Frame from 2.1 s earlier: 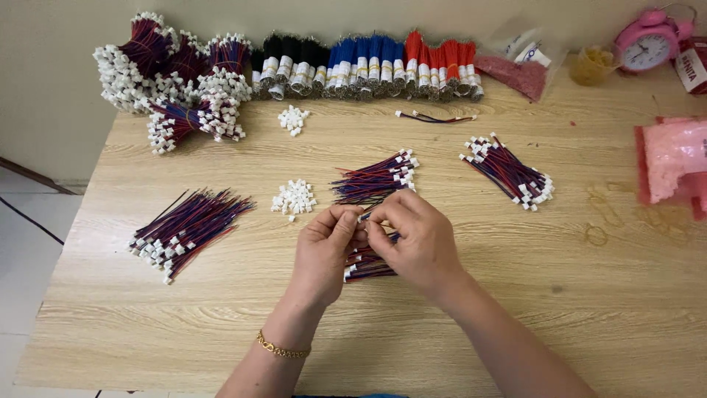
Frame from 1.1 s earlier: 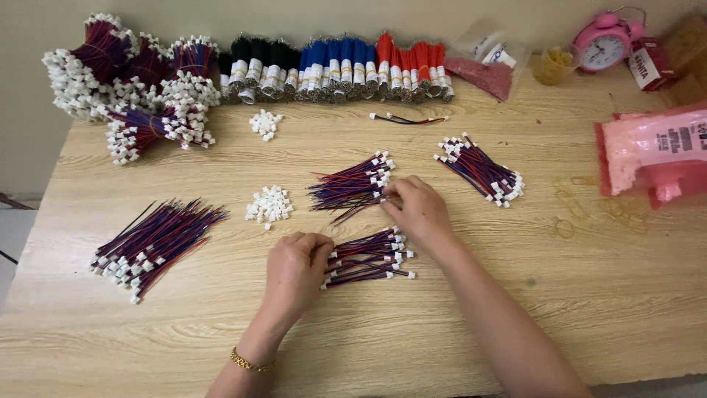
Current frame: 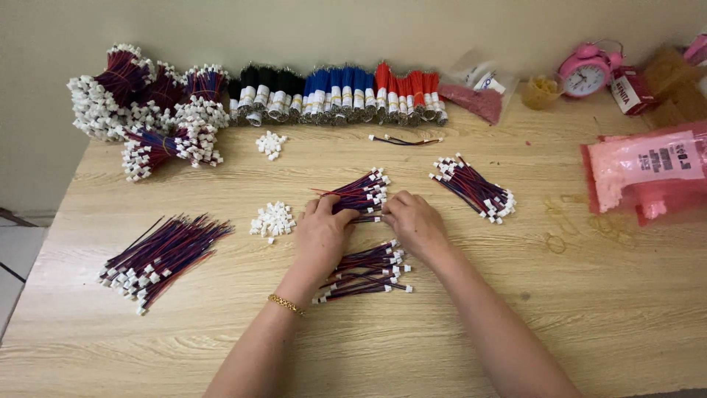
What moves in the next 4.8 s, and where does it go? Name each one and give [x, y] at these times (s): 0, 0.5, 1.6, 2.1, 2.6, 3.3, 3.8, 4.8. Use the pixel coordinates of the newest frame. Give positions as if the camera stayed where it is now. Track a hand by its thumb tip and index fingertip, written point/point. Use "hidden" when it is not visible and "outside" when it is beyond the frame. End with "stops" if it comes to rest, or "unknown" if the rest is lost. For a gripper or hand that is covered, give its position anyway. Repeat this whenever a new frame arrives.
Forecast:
red, blue and black wire cable with white plugs: [360, 220] [376, 215] [356, 228] [365, 240] [368, 238] [362, 240] [365, 239] [369, 253]
small white connector housing: hidden hidden hidden hidden hidden [261, 245] [264, 242] [335, 253]
left hand: [352, 227]/[355, 215] [392, 229]/[393, 197] [338, 232]/[342, 238] [346, 238]/[352, 242] [345, 238]/[350, 236] [341, 240]/[343, 234] [270, 248]/[264, 242] [329, 251]/[338, 242]
right hand: [384, 219]/[385, 215] [396, 218]/[396, 208] [375, 223]/[375, 210] [362, 241]/[362, 247] [365, 239]/[366, 244] [354, 240]/[355, 239] [346, 235]/[349, 238] [352, 253]/[359, 256]

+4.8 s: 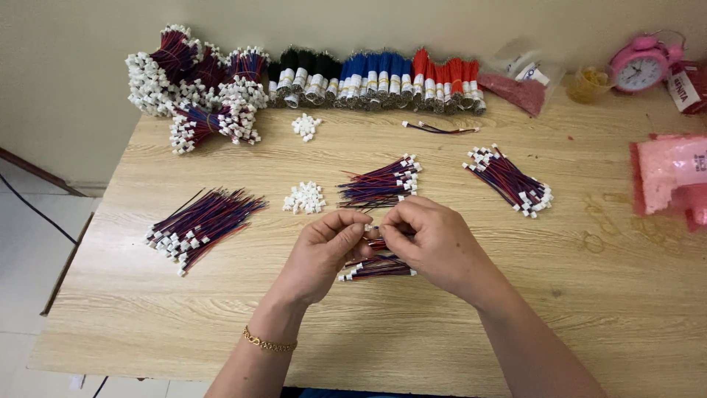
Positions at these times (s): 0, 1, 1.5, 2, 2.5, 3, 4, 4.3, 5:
red, blue and black wire cable with white plugs: [400, 232] [393, 227] [384, 226] [387, 226] [389, 231] [388, 235] hidden hidden hidden
red, blue and black wire cable with white plugs: hidden hidden hidden hidden hidden hidden [397, 200] [409, 198] [386, 215]
left hand: [360, 228]/[369, 220] [361, 217]/[371, 213] [359, 214]/[369, 211] [362, 217]/[372, 212] [368, 221]/[376, 217] [353, 234]/[357, 230] [403, 204]/[401, 172] [384, 207]/[394, 206] [371, 215]/[377, 218]
right hand: [384, 230]/[391, 233] [380, 219]/[376, 223] [380, 228]/[389, 230] [384, 217]/[392, 225] [387, 221]/[390, 227] [427, 211]/[427, 204] [413, 197]/[413, 196] [436, 202]/[435, 197] [382, 213]/[382, 219]

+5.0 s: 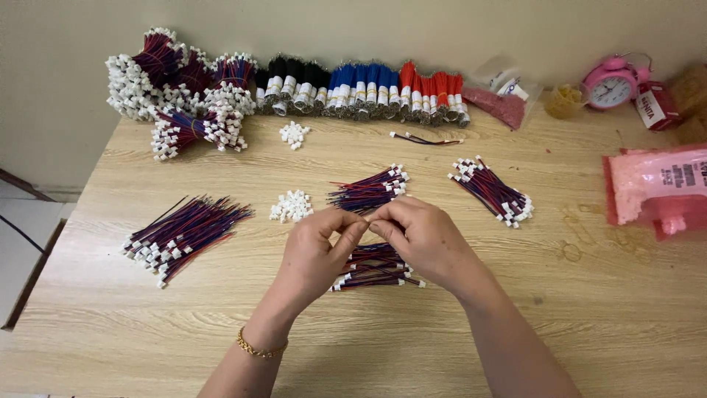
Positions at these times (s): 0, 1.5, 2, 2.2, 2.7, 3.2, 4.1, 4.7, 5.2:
red, blue and black wire cable with white plugs: [376, 223] [379, 228] [388, 225] [389, 226] [396, 230] stops
small white connector housing: hidden hidden hidden [322, 204] [360, 223] [365, 227] [367, 223] [359, 220] [361, 226]
left hand: [361, 224]/[366, 227] [297, 222]/[296, 212] [313, 215]/[310, 212] [324, 205]/[320, 203] [349, 223]/[355, 219] [358, 226]/[365, 221] [359, 222]/[364, 223] [351, 218]/[358, 217] [352, 222]/[361, 215]

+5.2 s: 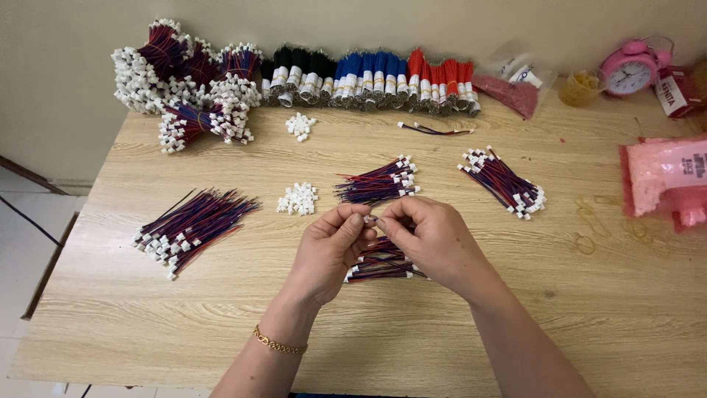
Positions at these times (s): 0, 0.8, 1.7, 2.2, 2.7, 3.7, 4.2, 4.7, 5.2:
red, blue and black wire cable with white plugs: [402, 223] [401, 224] [401, 221] [401, 219] [399, 220] [392, 216] [393, 217] [382, 234] [386, 234]
left hand: [358, 215]/[368, 209] [363, 221]/[372, 216] [370, 218]/[375, 213] [370, 221]/[375, 214] [368, 217]/[372, 212] [361, 211]/[368, 205] [364, 215]/[369, 209] [360, 237]/[362, 232] [352, 238]/[352, 230]
right hand: [383, 221]/[385, 225] [385, 223]/[384, 228] [383, 221]/[384, 226] [387, 216]/[384, 222] [379, 220]/[382, 226] [381, 217]/[386, 222] [384, 214]/[390, 220] [395, 227]/[397, 224] [409, 202]/[411, 191]

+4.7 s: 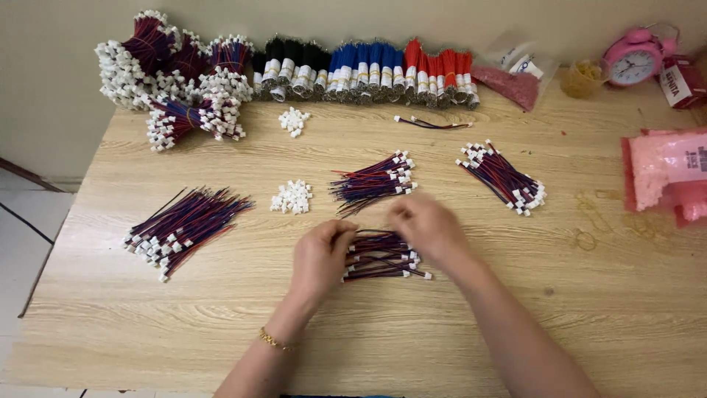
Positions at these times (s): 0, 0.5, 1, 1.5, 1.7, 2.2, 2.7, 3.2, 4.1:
red, blue and black wire cable with white plug: hidden [372, 200] [373, 197] [384, 182] [389, 209] [397, 211] [376, 218] [377, 216] [386, 216]
left hand: [356, 235]/[357, 230] [347, 236]/[347, 228] [350, 236]/[351, 228] [372, 205]/[366, 176] [397, 207]/[393, 179] [350, 223]/[364, 225] [362, 224]/[369, 224] [355, 219]/[361, 213] [357, 212]/[362, 213]
right hand: [391, 225]/[393, 221] [406, 198]/[408, 186] [406, 196]/[407, 183] [418, 175]/[412, 169] [400, 209]/[397, 200] [434, 199]/[427, 193] [376, 216]/[377, 208] [378, 215]/[381, 223] [378, 212]/[387, 228]

